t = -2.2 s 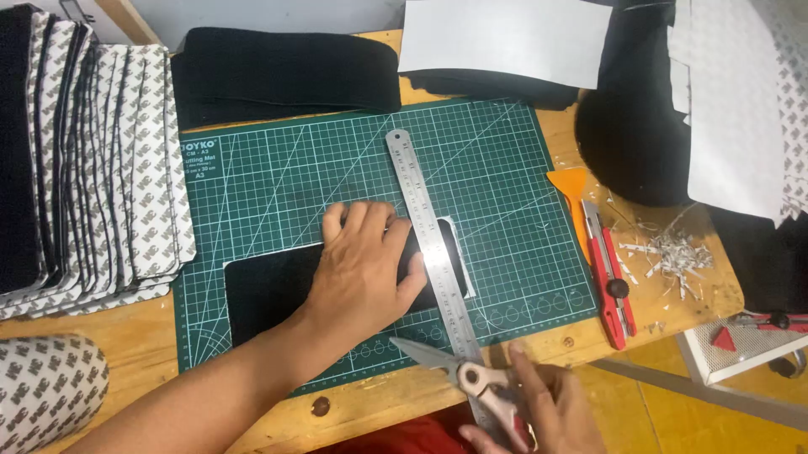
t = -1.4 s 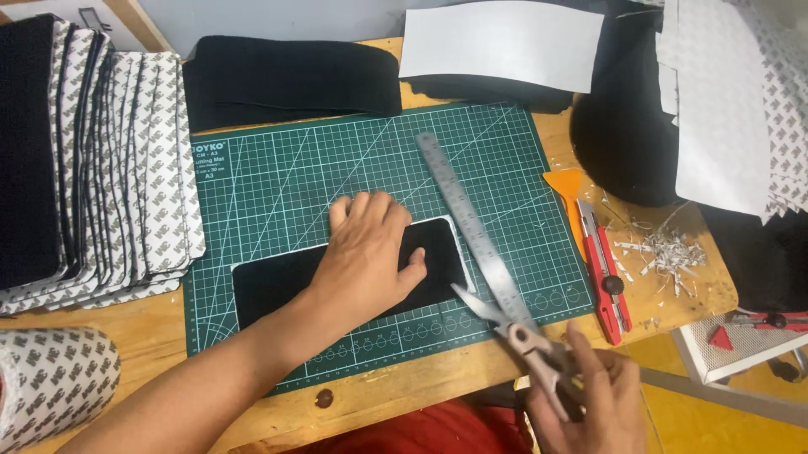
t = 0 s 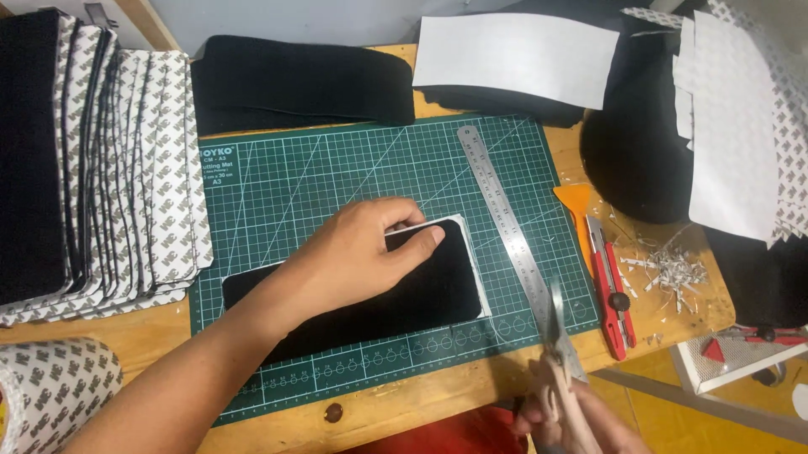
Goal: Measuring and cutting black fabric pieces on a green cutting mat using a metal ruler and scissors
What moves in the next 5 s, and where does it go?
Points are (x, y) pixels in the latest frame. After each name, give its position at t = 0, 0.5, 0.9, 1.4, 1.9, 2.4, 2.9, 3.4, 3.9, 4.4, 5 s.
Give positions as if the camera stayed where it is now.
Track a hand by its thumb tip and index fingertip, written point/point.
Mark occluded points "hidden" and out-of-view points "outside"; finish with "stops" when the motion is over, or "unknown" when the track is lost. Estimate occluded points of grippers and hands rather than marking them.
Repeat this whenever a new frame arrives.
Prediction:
beige-handled scissors: (559, 366) (503, 388) (496, 351) (496, 343) (499, 346) (505, 364) (519, 384) (513, 364) (493, 341) stops
left hand: (439, 233)/(418, 255) (438, 226)/(412, 253) (442, 234)/(425, 260) (446, 239)/(423, 265) (447, 246)/(421, 267) (438, 238)/(414, 262) (430, 227)/(402, 256) (434, 231)/(412, 259) (445, 249)/(402, 268) (447, 250)/(418, 272) (448, 247)/(428, 272)
right hand: (572, 380)/(527, 373) outside/(496, 397) (519, 420)/(485, 382) (506, 427)/(484, 359) (532, 423)/(484, 386) (521, 374)/(495, 413) (537, 448)/(506, 417) outside/(502, 394) (530, 421)/(478, 372) (534, 418)/(480, 354) (530, 419)/(480, 352)

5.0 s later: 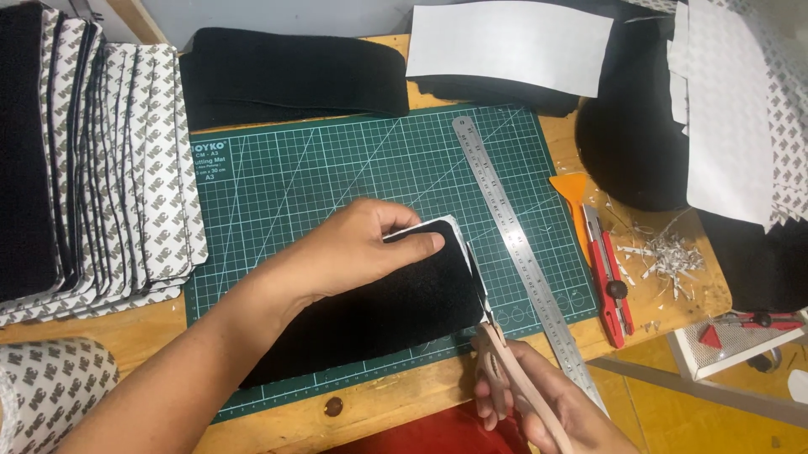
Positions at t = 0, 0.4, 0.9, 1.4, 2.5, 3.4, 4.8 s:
left hand: (444, 237)/(425, 263) (447, 245)/(422, 268) stops
right hand: (530, 407)/(479, 342) (526, 406)/(472, 349) (514, 400)/(469, 355) (504, 392)/(465, 359) (494, 391)/(464, 363) (490, 388)/(465, 358) (497, 392)/(469, 367)

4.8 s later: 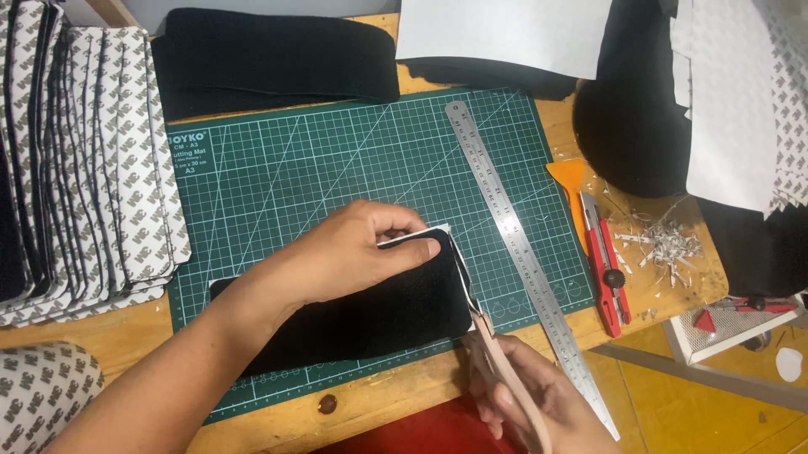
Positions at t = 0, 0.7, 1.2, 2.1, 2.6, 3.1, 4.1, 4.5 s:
black fabric piece with white backing: (345, 300) (339, 297) (336, 291) (334, 289) (324, 281) stops
beige-handled scissors: (482, 324) (496, 341) (555, 360) (635, 305) (560, 331) (536, 316) (546, 261) (520, 212)
translucent adhesive strip: hidden hidden (503, 258) (489, 255) (479, 253) (472, 240) (426, 170) (436, 195)
left hand: (440, 245)/(429, 263) (432, 230)/(427, 243) (424, 219)/(423, 241) (415, 205)/(425, 221) (415, 213)/(415, 228) (414, 233)/(401, 220) (421, 185)/(422, 179) (431, 203)/(436, 194)
right hand: (493, 389)/(464, 362) (542, 416)/(484, 376) (639, 430)/(536, 379) (675, 374)/(615, 304) (582, 345)/(554, 380) (577, 397)/(526, 322) (557, 329)/(556, 260) (523, 271)/(547, 217)

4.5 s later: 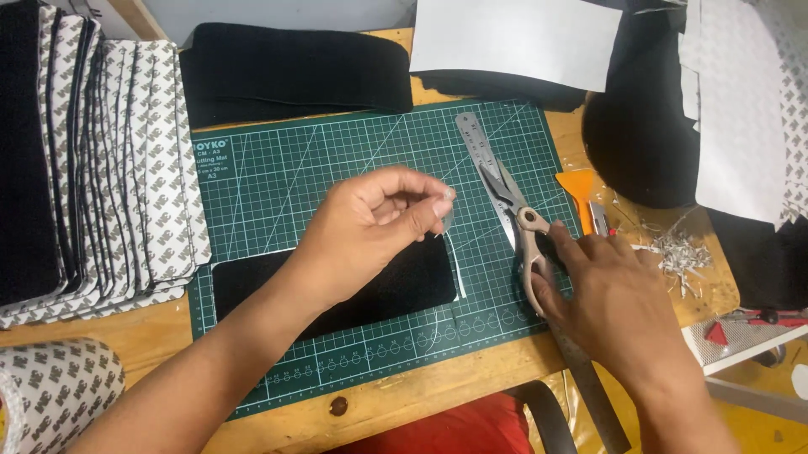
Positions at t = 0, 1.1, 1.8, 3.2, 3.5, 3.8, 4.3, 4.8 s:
translucent adhesive strip: (448, 202) (456, 222) (497, 233) (686, 258) (691, 254) hidden hidden hidden
left hand: (445, 210)/(449, 201) (457, 238)/(460, 210) (479, 260)/(488, 226) (439, 220)/(443, 211) (436, 242)/(425, 210) (430, 260)/(411, 221) (430, 259)/(421, 220) (437, 249)/(431, 230)
right hand: (533, 278)/(556, 225) (464, 234)/(458, 219) (510, 232)/(508, 230) (694, 260)/(715, 262) (709, 270)/(702, 247) (714, 267)/(730, 251) (591, 294)/(608, 263) (534, 280)/(551, 235)

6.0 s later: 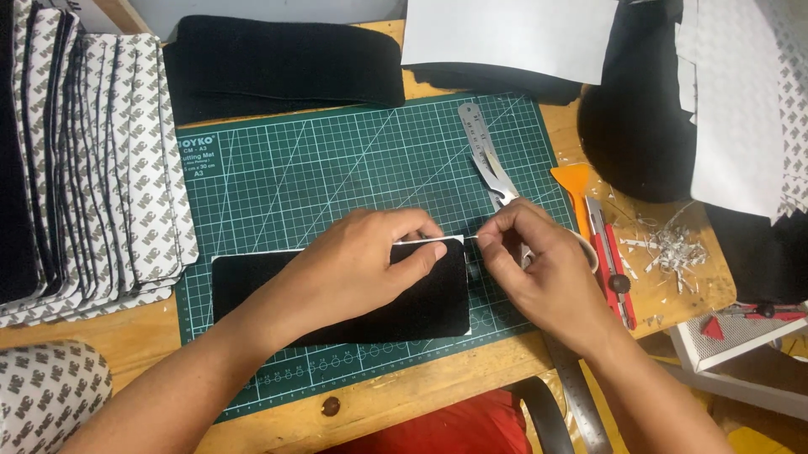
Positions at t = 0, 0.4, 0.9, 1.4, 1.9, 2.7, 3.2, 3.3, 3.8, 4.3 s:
thin white paper strip: (480, 237) (534, 210) (513, 226) (513, 226) (513, 226) (533, 232) (689, 255) (671, 250) stops
left hand: (442, 250)/(444, 250) (439, 246)/(438, 247) (425, 235)/(429, 252) (424, 227)/(415, 252) (434, 241)/(426, 232) (429, 244)/(427, 240) (432, 241)/(430, 236) (434, 243)/(429, 242) (425, 237)/(431, 239) (433, 246)/(437, 248)
right hand: (487, 239)/(484, 248) (544, 225)/(538, 218) (741, 259)/(736, 241) (518, 268)/(518, 241) (533, 245)/(551, 210) (537, 245)/(545, 242) (719, 266)/(710, 263) (725, 268)/(712, 251) (545, 279)/(561, 236) (554, 274)/(553, 207)

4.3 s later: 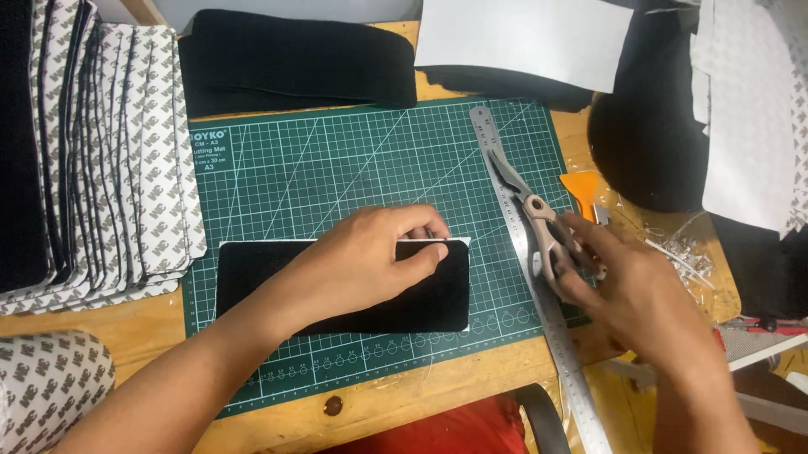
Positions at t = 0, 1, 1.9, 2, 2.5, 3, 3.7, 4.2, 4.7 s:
beige-handled scissors: (538, 209) (513, 280) (500, 279) (500, 280) (499, 279) (499, 279) (498, 280) (499, 285) (501, 289)
left hand: (443, 250)/(446, 251) (450, 250)/(455, 249) (453, 252)/(463, 250) (454, 252)/(464, 250) (454, 255)/(464, 255) (454, 254)/(463, 254) (454, 258)/(462, 260) (451, 259)/(441, 269) (452, 261)/(446, 270)
right hand: (561, 282)/(562, 214) (541, 359)/(493, 291) (524, 358)/(486, 304) (524, 359)/(486, 306) (521, 358)/(485, 311) (526, 353)/(487, 310) (520, 354)/(494, 315) (526, 355)/(499, 307) (529, 358)/(506, 316)

